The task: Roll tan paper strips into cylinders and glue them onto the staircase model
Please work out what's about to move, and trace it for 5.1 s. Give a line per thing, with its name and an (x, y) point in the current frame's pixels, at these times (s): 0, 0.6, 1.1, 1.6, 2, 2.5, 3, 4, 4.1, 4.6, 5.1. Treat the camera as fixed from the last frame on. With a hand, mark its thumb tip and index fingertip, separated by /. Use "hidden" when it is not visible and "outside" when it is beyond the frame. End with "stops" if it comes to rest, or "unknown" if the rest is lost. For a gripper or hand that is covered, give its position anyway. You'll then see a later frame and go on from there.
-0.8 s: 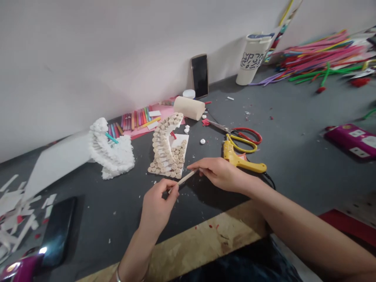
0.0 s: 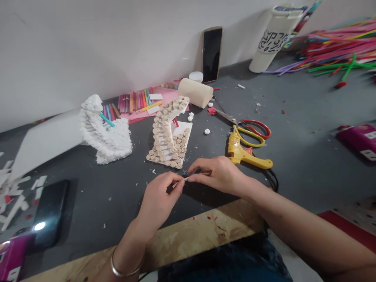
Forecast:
tan paper strip: (188, 178) (186, 177) (185, 174) (181, 177) (180, 172) (182, 173) (182, 172) (183, 173) stops
left hand: (182, 181)/(184, 186) (177, 178)/(179, 179) (176, 177)/(177, 178) (176, 174)/(177, 177) (176, 170)/(178, 169) (177, 172)/(177, 171) (177, 173)/(178, 172) (179, 175)/(182, 173) (179, 175)/(181, 176) (181, 173)/(183, 173) (180, 177)/(179, 179)
right hand: (189, 178)/(193, 176) (192, 176)/(190, 177) (193, 173)/(190, 176) (187, 179)/(185, 185) (186, 175)/(183, 181) (187, 177)/(186, 179) (189, 174)/(188, 177) (189, 175)/(186, 179) (189, 176)/(187, 180) stops

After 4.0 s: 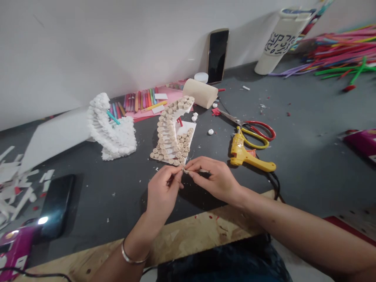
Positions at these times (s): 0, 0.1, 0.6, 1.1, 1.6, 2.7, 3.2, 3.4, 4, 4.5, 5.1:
left hand: (182, 172)/(185, 171) (182, 172)/(184, 174) (184, 171)/(186, 170) (183, 175)/(182, 177) (186, 174)/(184, 178) (186, 175)/(181, 181) (187, 176)/(184, 175) (188, 176)/(184, 175) (189, 176)/(184, 173) (187, 175)/(184, 176) (189, 177)/(183, 178)

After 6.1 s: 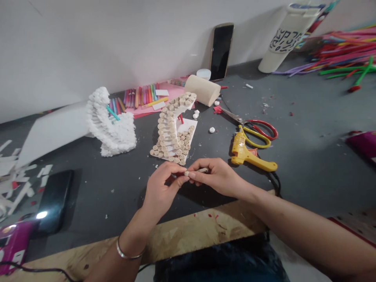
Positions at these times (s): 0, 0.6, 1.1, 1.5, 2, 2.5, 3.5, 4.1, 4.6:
tan paper strip: (187, 173) (193, 177) (191, 179) (190, 178) (187, 177) (188, 178) (195, 175) (186, 175) (194, 175)
left hand: (187, 175)/(186, 173) (186, 180)/(185, 182) (192, 181)/(191, 181) (189, 179)/(188, 178) (185, 176)/(184, 177) (186, 179)/(186, 179) (190, 180)/(190, 178) (186, 175)/(187, 175) (185, 178)/(186, 176)
right hand: (187, 176)/(188, 177) (185, 180)/(188, 182) (189, 180)/(195, 183) (188, 179)/(190, 182) (190, 176)/(193, 183) (190, 178)/(188, 182) stops

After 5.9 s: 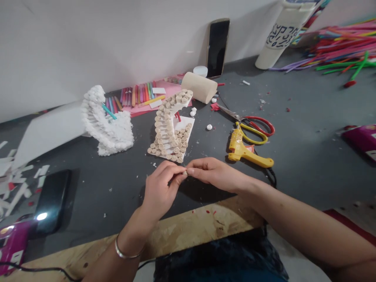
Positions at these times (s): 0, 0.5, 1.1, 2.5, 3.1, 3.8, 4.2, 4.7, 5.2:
left hand: (184, 172)/(186, 172) (183, 172)/(185, 170) (183, 174)/(185, 172) (186, 173)/(186, 175) (182, 168)/(182, 169) (185, 175)/(187, 176) (185, 174)/(186, 175) (184, 181)/(187, 180) (189, 175)/(188, 174)
right hand: (186, 170)/(187, 179) (186, 172)/(188, 178) (185, 174)/(189, 178) (185, 174)/(189, 181) (187, 169)/(187, 171) (187, 171)/(195, 181) stops

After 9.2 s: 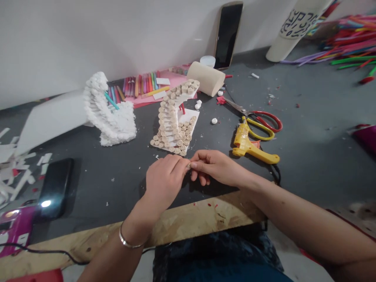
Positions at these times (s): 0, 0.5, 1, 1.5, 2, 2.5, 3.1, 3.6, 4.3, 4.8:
right hand: (187, 164)/(192, 169) (188, 162)/(191, 168) (186, 165)/(191, 168) (191, 165)/(196, 173) (188, 168)/(193, 171) (190, 167)/(197, 171) (189, 168)/(192, 159) (191, 164)/(193, 163) (192, 164)/(198, 162) (191, 166)/(191, 165)

